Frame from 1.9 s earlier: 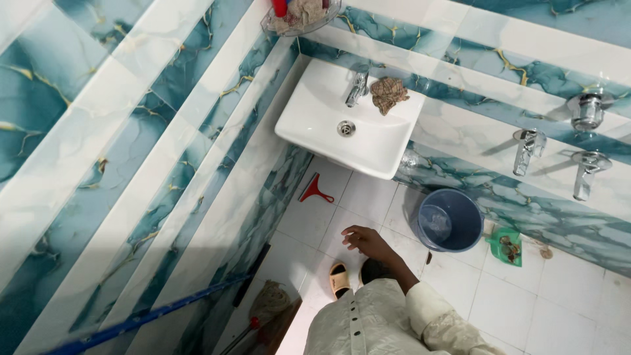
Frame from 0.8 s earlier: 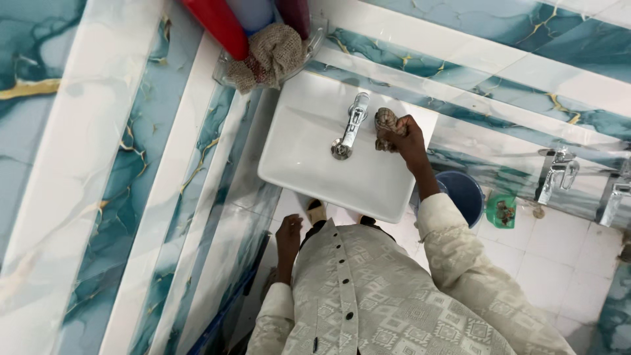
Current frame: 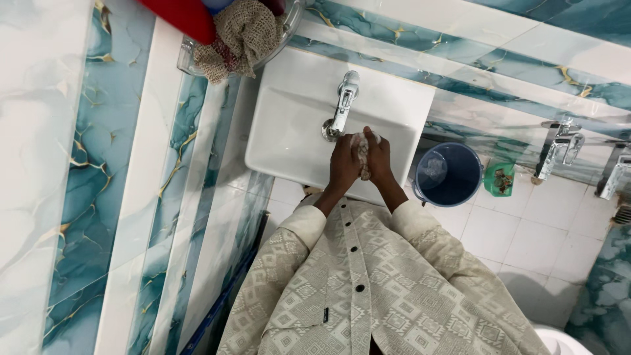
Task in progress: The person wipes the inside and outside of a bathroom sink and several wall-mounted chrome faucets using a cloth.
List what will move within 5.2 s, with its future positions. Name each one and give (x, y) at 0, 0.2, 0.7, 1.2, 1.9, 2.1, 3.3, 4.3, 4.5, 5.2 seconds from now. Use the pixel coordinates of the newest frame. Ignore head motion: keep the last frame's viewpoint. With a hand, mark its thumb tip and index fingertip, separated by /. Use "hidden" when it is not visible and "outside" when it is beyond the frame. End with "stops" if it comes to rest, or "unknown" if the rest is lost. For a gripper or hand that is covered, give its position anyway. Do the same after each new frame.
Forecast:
brown checked cloth: (362, 155) (361, 153) (356, 152) (359, 137) (359, 124) (352, 134) (356, 143) (329, 135) (304, 124) (360, 111)
left hand: (356, 143)/(356, 138) (357, 138)/(355, 137) (351, 144)/(347, 138) (329, 152)/(322, 155) (330, 145)/(334, 135) (325, 141)/(330, 132) (341, 133)/(325, 119) (344, 68)/(332, 51) (338, 66)/(323, 52) (334, 81)/(328, 63)
right hand: (368, 130)/(360, 140) (368, 130)/(359, 133) (354, 144)/(356, 124) (392, 111)/(375, 111) (373, 106)/(376, 94) (385, 98)/(387, 92) (387, 121)/(371, 120) (333, 119)/(330, 108) (330, 118)/(327, 112) (368, 107)/(367, 90)

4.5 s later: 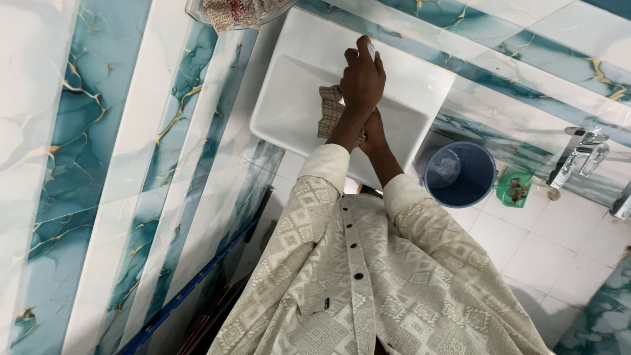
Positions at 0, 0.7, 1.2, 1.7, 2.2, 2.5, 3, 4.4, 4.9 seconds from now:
brown checked cloth: (332, 112) (394, 106) (384, 95) (382, 110) (392, 102) (382, 101) (403, 150) (326, 128) (392, 170)
left hand: (378, 56)/(365, 38) (371, 71)/(369, 51) (366, 73)/(364, 51) (366, 75)/(364, 54) (366, 78)/(364, 59) (369, 80)/(367, 58) (339, 142)/(334, 134) (342, 148)/(333, 127) (337, 139)/(322, 120)
right hand: (360, 110)/(357, 103) (404, 102)/(405, 84) (373, 91)/(381, 79) (368, 109)/(375, 100) (383, 104)/(383, 92) (377, 113)/(372, 95) (389, 166)/(388, 148) (318, 148)/(323, 135) (385, 170)/(387, 158)

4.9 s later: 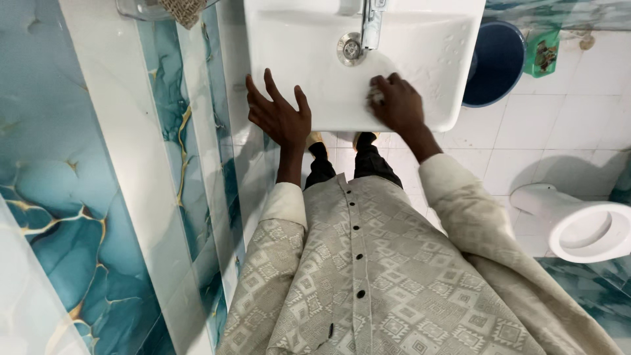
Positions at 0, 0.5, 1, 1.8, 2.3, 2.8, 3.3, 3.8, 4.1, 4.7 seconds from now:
brown checked cloth: (379, 97) (290, 75) (279, 31) hidden hidden hidden (268, 47) (350, 51) (328, 59) (367, 100)
left hand: (296, 86)/(265, 68) (266, 85)/(256, 73) (264, 84)/(254, 71) (266, 86)/(258, 72) (267, 86)/(255, 72) (268, 83)/(256, 70) (268, 84)/(257, 69) (270, 82)/(260, 68) stops
right hand: (369, 100)/(368, 83) (296, 93)/(288, 59) (275, 43)/(293, 13) (297, 6)/outside outside (303, 14)/outside (272, 60)/(266, 32) (348, 59)/(352, 25) (328, 83)/(319, 55) (364, 111)/(361, 90)

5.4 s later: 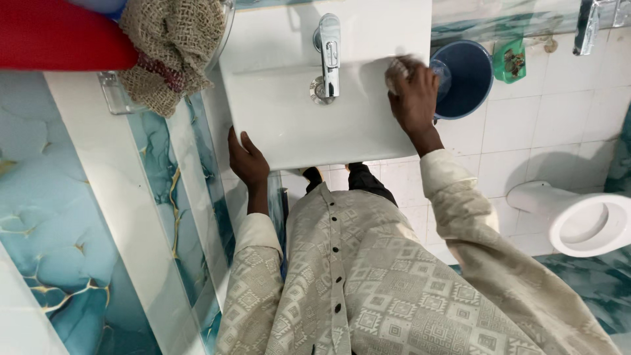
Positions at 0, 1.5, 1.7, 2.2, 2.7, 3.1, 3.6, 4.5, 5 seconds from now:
brown checked cloth: (400, 73) (383, 62) (349, 41) (352, 47) (345, 49) (333, 67) (328, 79) (309, 20) (343, 25)
right hand: (392, 92)/(392, 76) (382, 69)/(398, 35) (341, 54)/(349, 23) (346, 55)/(355, 24) (348, 37)/(360, 24) (329, 50)/(330, 36) (322, 64)/(333, 41) (302, 31)/outside (349, 4)/outside

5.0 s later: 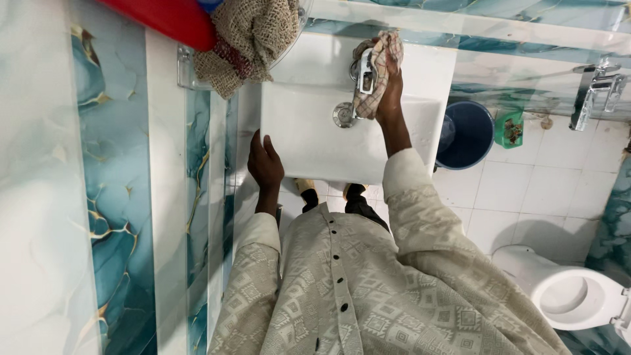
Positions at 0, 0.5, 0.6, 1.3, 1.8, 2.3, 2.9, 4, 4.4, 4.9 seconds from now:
brown checked cloth: (378, 74) (348, 97) (354, 96) (364, 124) (365, 120) (375, 134) (357, 92) (355, 114) (349, 89) (346, 121)
left hand: (267, 137)/(261, 129) (265, 134)/(257, 126) (265, 130)/(257, 123) (357, 127)/(348, 114) (354, 134)/(348, 111) (351, 121)/(343, 105) (348, 90)/(338, 79) (340, 85)/(341, 84) (341, 67)/(340, 49) (336, 108)/(338, 100)
right hand: (388, 58)/(377, 50) (361, 82)/(377, 66) (369, 76)/(369, 68) (375, 115)/(370, 94) (378, 130)/(376, 98) (408, 113)/(391, 107) (364, 110)/(372, 83) (363, 107)/(367, 83) (364, 84)/(365, 63) (355, 107)/(358, 88)

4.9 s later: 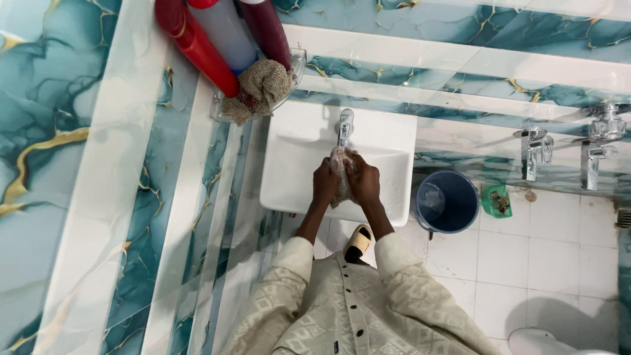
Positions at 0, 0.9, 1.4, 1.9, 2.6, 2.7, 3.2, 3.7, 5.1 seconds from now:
brown checked cloth: (341, 175) (352, 126) (347, 143) (350, 142) (350, 135) (348, 133) (345, 143) (347, 163) (358, 139)
left hand: (333, 165)/(335, 159) (342, 100)/(332, 99) (338, 130)/(341, 124) (339, 121)/(337, 121) (342, 138)/(349, 130) (342, 140)/(350, 131) (344, 148)/(345, 141) (354, 167)/(351, 161) (359, 150)/(353, 143)
right hand: (347, 162)/(349, 148) (353, 105)/(354, 108) (352, 129)/(355, 114) (360, 129)/(355, 118) (347, 131)/(359, 120) (347, 129)/(360, 117) (343, 121)/(352, 105) (346, 123)/(353, 114) (362, 121)/(360, 114)

